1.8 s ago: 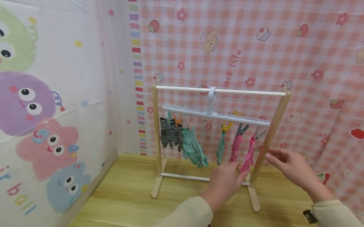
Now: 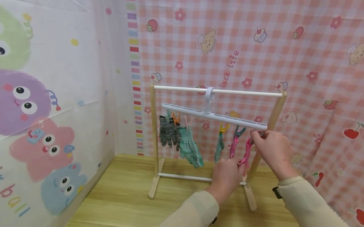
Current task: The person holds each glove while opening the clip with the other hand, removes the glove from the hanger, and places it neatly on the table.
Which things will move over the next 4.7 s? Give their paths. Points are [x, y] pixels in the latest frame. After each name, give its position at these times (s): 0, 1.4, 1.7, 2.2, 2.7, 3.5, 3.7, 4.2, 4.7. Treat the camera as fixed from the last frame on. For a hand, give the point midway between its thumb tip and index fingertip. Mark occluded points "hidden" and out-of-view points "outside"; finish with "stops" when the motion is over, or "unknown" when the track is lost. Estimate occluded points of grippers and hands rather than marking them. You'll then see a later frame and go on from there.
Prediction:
pink knit glove: [246, 157] [245, 185] [236, 195] [191, 206] [140, 208] [117, 198] stops
left hand: [239, 161] [237, 179] [230, 184] [185, 195] [134, 198] [110, 185] [110, 184] [122, 180] [155, 180]
right hand: [249, 136] [252, 133] [253, 132] [254, 135] [249, 164] [248, 175] stops

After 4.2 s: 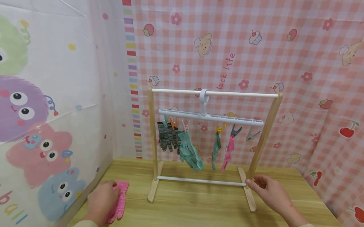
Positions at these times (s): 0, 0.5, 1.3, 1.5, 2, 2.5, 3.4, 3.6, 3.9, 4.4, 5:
pink knit glove: [229, 153] [229, 153] [229, 153] [229, 152] [232, 150] [232, 157] [226, 157] [227, 157] [225, 158] [227, 158] [222, 158]
left hand: [121, 184] [154, 182] [223, 162] [224, 158] [227, 157] [219, 157] [219, 158] [220, 159] [220, 159] [225, 166] [220, 168]
right hand: [247, 176] [245, 175] [240, 170] [238, 168] [236, 149] [235, 139] [228, 133] [233, 135] [229, 137] [229, 141] [231, 136]

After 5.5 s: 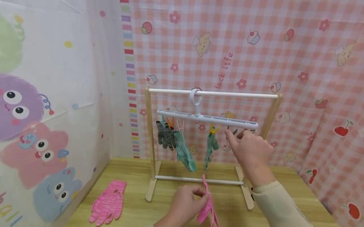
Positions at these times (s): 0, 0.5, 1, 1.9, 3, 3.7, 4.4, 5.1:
pink knit glove: [208, 205] [165, 211] [136, 203] stops
green knit glove: [211, 148] [211, 148] [211, 148] [211, 148] [211, 148] [212, 143] [213, 151] [213, 155]
left hand: [207, 193] [153, 203] [125, 197] [140, 194] [204, 151] [207, 152] [209, 159] [209, 162]
right hand: [229, 137] [236, 169] [238, 179] [238, 182] [219, 176] [223, 165] [212, 137] [211, 129]

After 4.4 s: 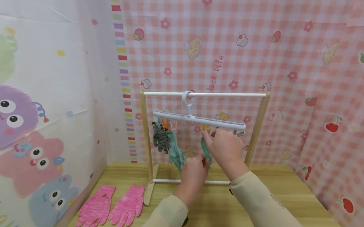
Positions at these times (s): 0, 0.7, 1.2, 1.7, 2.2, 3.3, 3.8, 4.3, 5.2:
green knit glove: [206, 151] [208, 155] [200, 188] [169, 208] [161, 207] [158, 207] stops
green knit glove: [176, 152] [176, 152] [176, 152] [176, 152] [176, 152] [176, 154] [185, 157] [188, 158] [200, 177]
left hand: [205, 160] [204, 163] [199, 182] [156, 202] [149, 202] [157, 163] [175, 129] [180, 128] [181, 124]
right hand: [206, 138] [205, 130] [208, 129] [210, 146] [219, 185] [186, 155] [193, 156] [194, 158] [205, 175]

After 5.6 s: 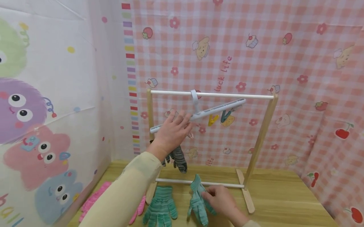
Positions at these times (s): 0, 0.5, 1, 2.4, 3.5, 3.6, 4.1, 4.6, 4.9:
green knit glove: [198, 201] [194, 207] stops
dark gray knit glove: [180, 160] [180, 160] [180, 160] [169, 159] [190, 162] [190, 162] [207, 180] [235, 199] [230, 206]
left hand: [185, 124] [184, 124] [181, 127] [153, 139] [174, 134] [173, 134] [169, 132] [151, 136] [150, 136]
right hand: [203, 194] [203, 208] [200, 203] [172, 160] [191, 163] [193, 162] [205, 168] [229, 186] [230, 195]

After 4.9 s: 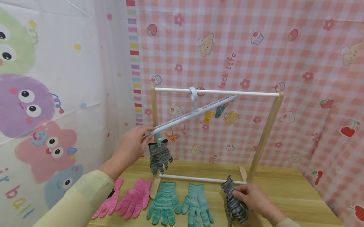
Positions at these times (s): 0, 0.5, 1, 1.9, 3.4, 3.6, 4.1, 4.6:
dark gray knit glove: [234, 202] [224, 205] [221, 207] stops
dark gray knit glove: [160, 157] [160, 157] [160, 157] [160, 157] [178, 163] [181, 162] [178, 163] [177, 164]
left hand: [154, 133] [154, 133] [154, 132] [154, 134] [159, 136] [159, 136] [159, 133] [171, 138]
right hand: [233, 192] [228, 197] [227, 202] [217, 192] [187, 163] [190, 161] [188, 164] [186, 165]

